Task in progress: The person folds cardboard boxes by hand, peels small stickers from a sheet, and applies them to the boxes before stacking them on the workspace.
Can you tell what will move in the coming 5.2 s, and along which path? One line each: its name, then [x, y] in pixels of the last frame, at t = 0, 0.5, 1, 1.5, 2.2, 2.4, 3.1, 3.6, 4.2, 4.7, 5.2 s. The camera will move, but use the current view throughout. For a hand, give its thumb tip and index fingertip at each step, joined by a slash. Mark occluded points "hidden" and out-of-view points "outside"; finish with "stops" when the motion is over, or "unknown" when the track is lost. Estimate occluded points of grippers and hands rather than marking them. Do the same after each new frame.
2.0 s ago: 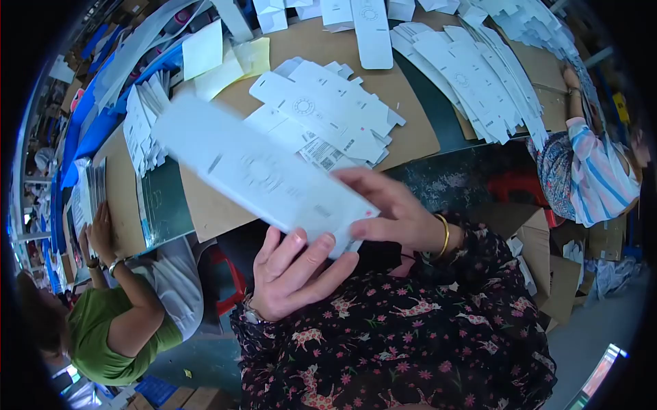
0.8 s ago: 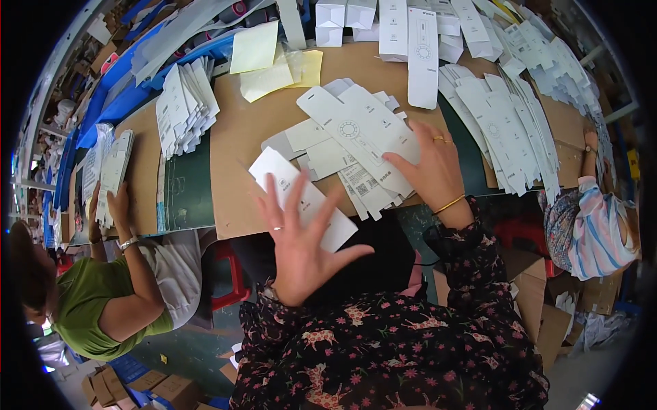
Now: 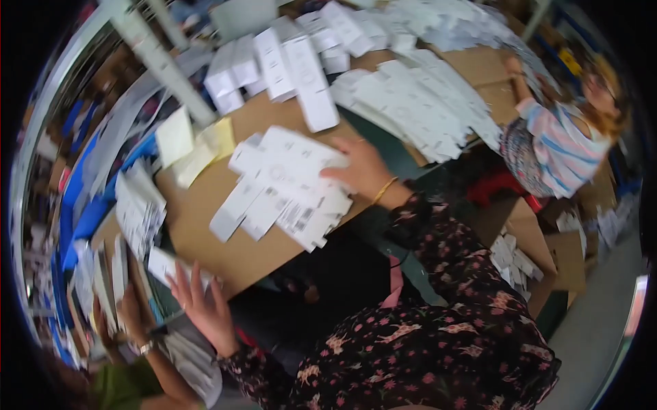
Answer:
white cardboard box: [293, 169] [262, 290] [293, 291] [306, 305] [241, 325] [241, 324] [254, 318] [261, 320] [272, 290] [279, 278] [282, 275]
left hand: [213, 282]/[196, 264] [314, 312]/[281, 261] [321, 322]/[256, 282] [313, 325]/[268, 289] [258, 338]/[221, 314] [267, 343]/[228, 302] [245, 325]/[222, 305] [242, 317]/[221, 300] [258, 288]/[240, 273] [272, 280]/[248, 271] [274, 276]/[250, 267]
right hand: [326, 173]/[331, 144] [317, 249]/[300, 236] [320, 287]/[279, 256] [301, 301]/[285, 279] [292, 305]/[271, 294] [292, 314]/[271, 296] [280, 325]/[269, 301] [300, 317]/[279, 303] [403, 137]/[406, 120] [402, 138]/[407, 119] [420, 114]/[426, 100]

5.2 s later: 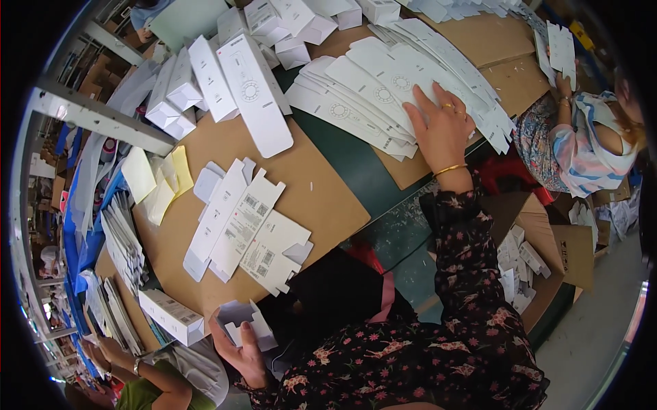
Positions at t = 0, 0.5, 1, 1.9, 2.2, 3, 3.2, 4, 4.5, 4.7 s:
white cardboard box: [246, 326] [240, 338] [231, 354] [252, 346] [251, 355] [260, 349] [255, 350] [238, 378] [168, 298] [167, 311]
white cardboard box: [232, 221] [232, 221] [232, 221] [232, 221] [232, 221] [232, 221] [232, 221] [232, 221] [241, 205] [240, 208]
left hand: [243, 321]/[223, 307] [246, 336]/[218, 323] [227, 357]/[211, 336] [290, 355]/[236, 341] [283, 350]/[239, 341] [291, 345]/[238, 327] [291, 346]/[233, 330] [288, 390]/[224, 345] [205, 319]/[185, 318] [204, 325]/[188, 319]
right hand: [413, 109]/[420, 90] [281, 353]/[249, 319] [264, 361]/[234, 328] [253, 330]/[245, 323] [250, 341]/[236, 335] [269, 347]/[259, 332] [272, 341]/[257, 327] [264, 345]/[253, 332] [278, 185]/[270, 150] [275, 185]/[272, 150]

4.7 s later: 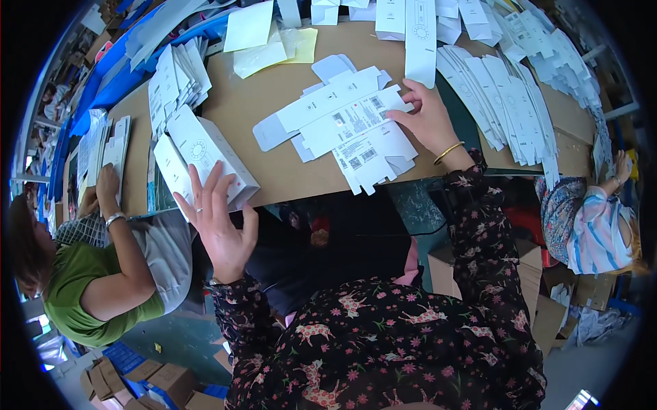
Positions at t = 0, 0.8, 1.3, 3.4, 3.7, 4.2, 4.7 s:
white cardboard box: [334, 113] [301, 147] [289, 218] [285, 214] [281, 236] [280, 243] [310, 233]
left hand: [242, 196]/[233, 177] [261, 195]/[275, 180] [326, 248]/[249, 193] [302, 242]/[254, 203] [289, 245]/[252, 212] [269, 248]/[250, 206] [315, 242]/[291, 205]
right hand: [392, 110]/[403, 84] [403, 173]/[395, 159] [344, 223]/[343, 210] [307, 250]/[295, 190] [306, 260]/[288, 202] [312, 258]/[290, 207] [319, 221]/[314, 211]

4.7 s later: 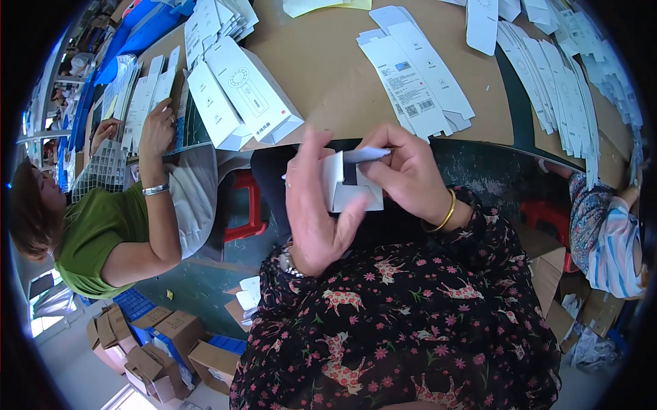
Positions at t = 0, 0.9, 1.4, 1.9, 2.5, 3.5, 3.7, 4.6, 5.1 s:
white cardboard box: [351, 180] [355, 203] [359, 196] [262, 195] [293, 59] stops
white cardboard box: [414, 75] [414, 75] [414, 75] [414, 75] [409, 78] [351, 167] [340, 192] [327, 147] [335, 162]
left hand: [359, 189]/[337, 143] [374, 225]/[345, 176] [377, 217]/[354, 158] [296, 218]/[212, 181] [323, 126]/[309, 90] [387, 221]/[397, 140] [381, 233]/[374, 146] [362, 190]/[308, 134] [337, 180]/[312, 139]
right hand: [363, 168]/[360, 155] [368, 207]/[366, 187] [363, 188]/[363, 172] [419, 150]/[414, 130] [444, 115]/[467, 93] [436, 180]/[433, 136] [410, 189]/[399, 154] [367, 175]/[360, 126] [355, 195]/[350, 140]

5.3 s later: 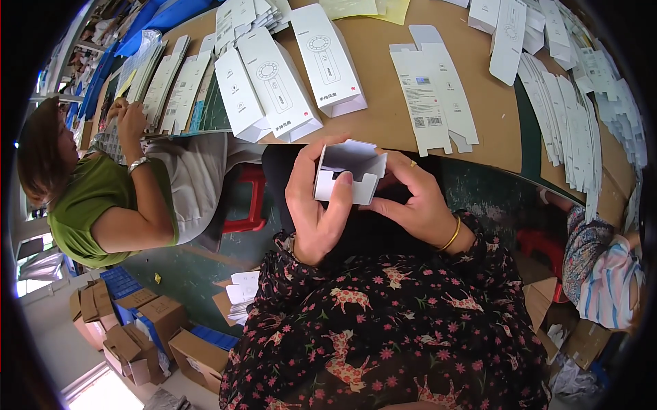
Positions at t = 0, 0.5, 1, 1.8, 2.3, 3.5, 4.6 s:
white cardboard box: [349, 172] [350, 172] [349, 177] [365, 190] [367, 188] [332, 205] [277, 53]
white cardboard box: [432, 92] [432, 92] [432, 92] [432, 92] [432, 92] [432, 92] [451, 103]
left hand: [351, 177]/[336, 140] [347, 173]/[338, 131] [352, 176]/[330, 130] [363, 179]/[359, 136] [381, 222]/[371, 172] [363, 234]/[356, 188] [375, 182]/[387, 148]
right hand: [370, 203]/[368, 150] [371, 205]/[369, 156] [372, 209]/[370, 154] [383, 185]/[375, 168] [390, 173]/[387, 160] [397, 195]/[392, 177] [477, 168]/[478, 156]

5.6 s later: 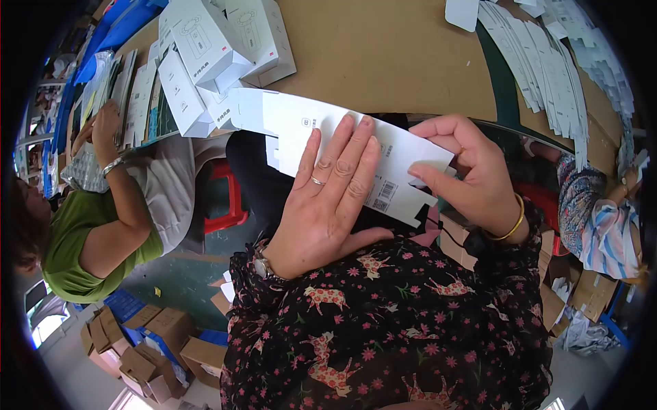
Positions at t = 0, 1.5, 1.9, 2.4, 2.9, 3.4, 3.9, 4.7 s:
white cardboard box: [344, 154] [297, 152] [288, 175] [328, 161] [317, 175] stops
left hand: [376, 234]/[380, 143] [310, 172]/[268, 132] [276, 172]/[273, 141] [346, 182]/[308, 135] [352, 206]/[307, 145] [352, 210]/[302, 142] [349, 210]/[299, 130] [351, 208]/[308, 117]
right hand: [422, 177]/[417, 137] [329, 191]/[316, 129] [332, 184]/[312, 142] [346, 145]/[343, 133] [346, 172]/[339, 148] [332, 181]/[334, 152] [328, 179]/[330, 153] [334, 174]/[333, 147]

